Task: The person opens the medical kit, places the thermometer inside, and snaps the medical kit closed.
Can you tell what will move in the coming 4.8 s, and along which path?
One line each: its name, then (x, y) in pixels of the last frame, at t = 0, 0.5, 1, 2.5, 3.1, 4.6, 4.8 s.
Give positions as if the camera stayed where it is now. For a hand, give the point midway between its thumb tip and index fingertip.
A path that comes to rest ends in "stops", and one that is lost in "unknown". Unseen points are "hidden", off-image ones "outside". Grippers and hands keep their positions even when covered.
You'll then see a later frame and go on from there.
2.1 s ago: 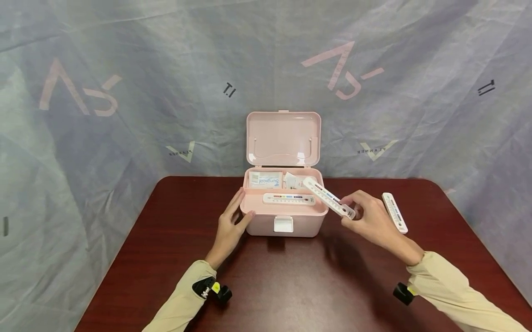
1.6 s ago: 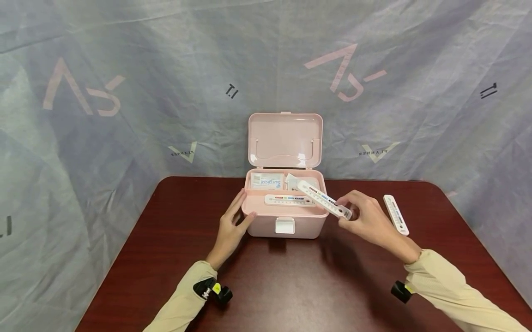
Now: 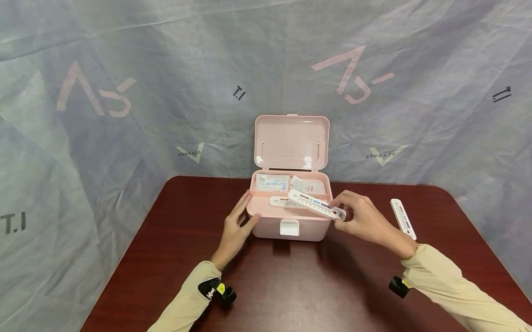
thermometer in white case: (317, 205) (314, 206) (309, 206) (302, 207) (300, 207) stops
right hand: (335, 216) (333, 215) (329, 214) (324, 212) (321, 211) (315, 212) (315, 212)

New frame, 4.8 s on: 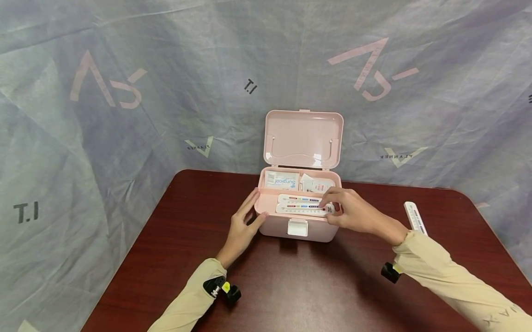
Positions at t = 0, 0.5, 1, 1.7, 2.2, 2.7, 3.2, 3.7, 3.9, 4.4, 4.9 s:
right hand: (325, 213) (325, 212) (325, 213) (325, 213) (325, 213) (325, 213) (324, 215) (324, 212) (324, 210) (330, 205) (337, 204)

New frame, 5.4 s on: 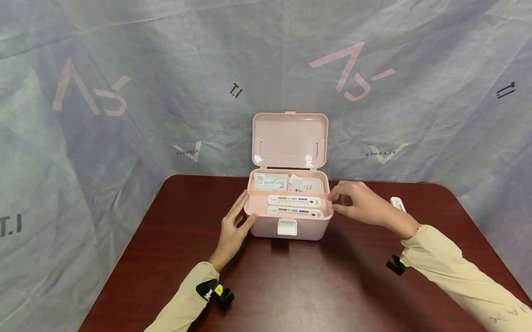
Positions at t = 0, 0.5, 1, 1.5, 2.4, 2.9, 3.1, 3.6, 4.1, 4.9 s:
right hand: (331, 204) (337, 205) (340, 206) (344, 208) (354, 210) (359, 211) (361, 212) (365, 214) (368, 215) (374, 219)

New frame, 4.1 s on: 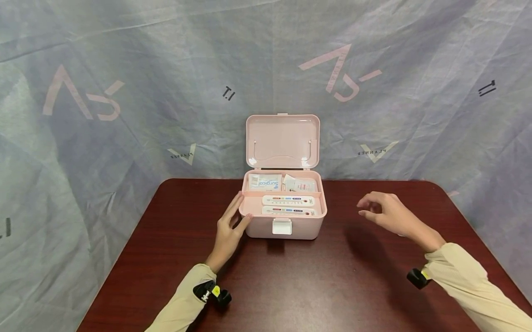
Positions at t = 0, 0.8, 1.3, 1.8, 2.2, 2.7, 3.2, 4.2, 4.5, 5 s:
thermometer in white case: (388, 203) (388, 203) (388, 203) (388, 203) (388, 203) (388, 203) (390, 218) (390, 214) stops
right hand: (360, 211) (366, 216) (374, 217) (383, 216) (390, 214) (400, 212) (401, 215) (399, 225) (400, 227) (404, 227)

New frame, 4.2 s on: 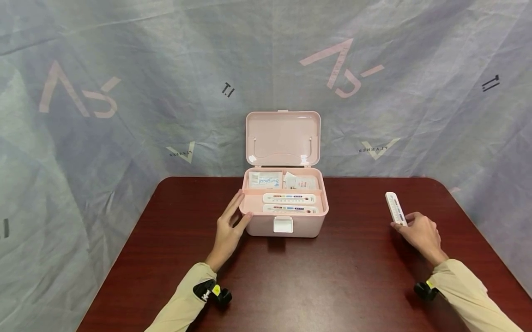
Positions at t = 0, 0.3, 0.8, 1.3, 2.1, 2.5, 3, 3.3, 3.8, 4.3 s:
thermometer in white case: (397, 212) (397, 212) (399, 211) (398, 208) (391, 207) (388, 206) (383, 205) (381, 204) (377, 203) (373, 200)
right hand: (401, 223) (402, 224) (406, 224) (406, 222) (401, 220) (398, 219) (393, 217) (392, 216) (389, 215) (386, 212)

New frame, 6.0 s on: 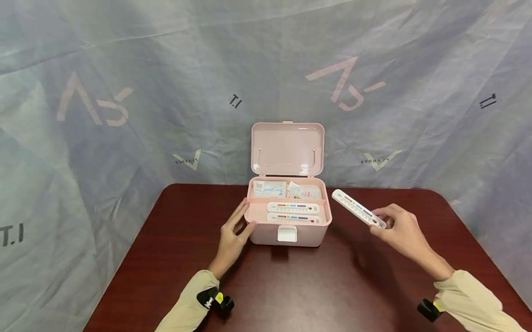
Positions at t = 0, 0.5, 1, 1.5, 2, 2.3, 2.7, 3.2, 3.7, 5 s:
thermometer in white case: (359, 209) (355, 209) (348, 209) (343, 212) (339, 212) (336, 212) (331, 212) (325, 211) (319, 209) (303, 209)
right hand: (374, 223) (370, 222) (364, 222) (360, 221) (357, 222) (353, 220) (349, 219) (343, 217) (335, 215) (320, 210)

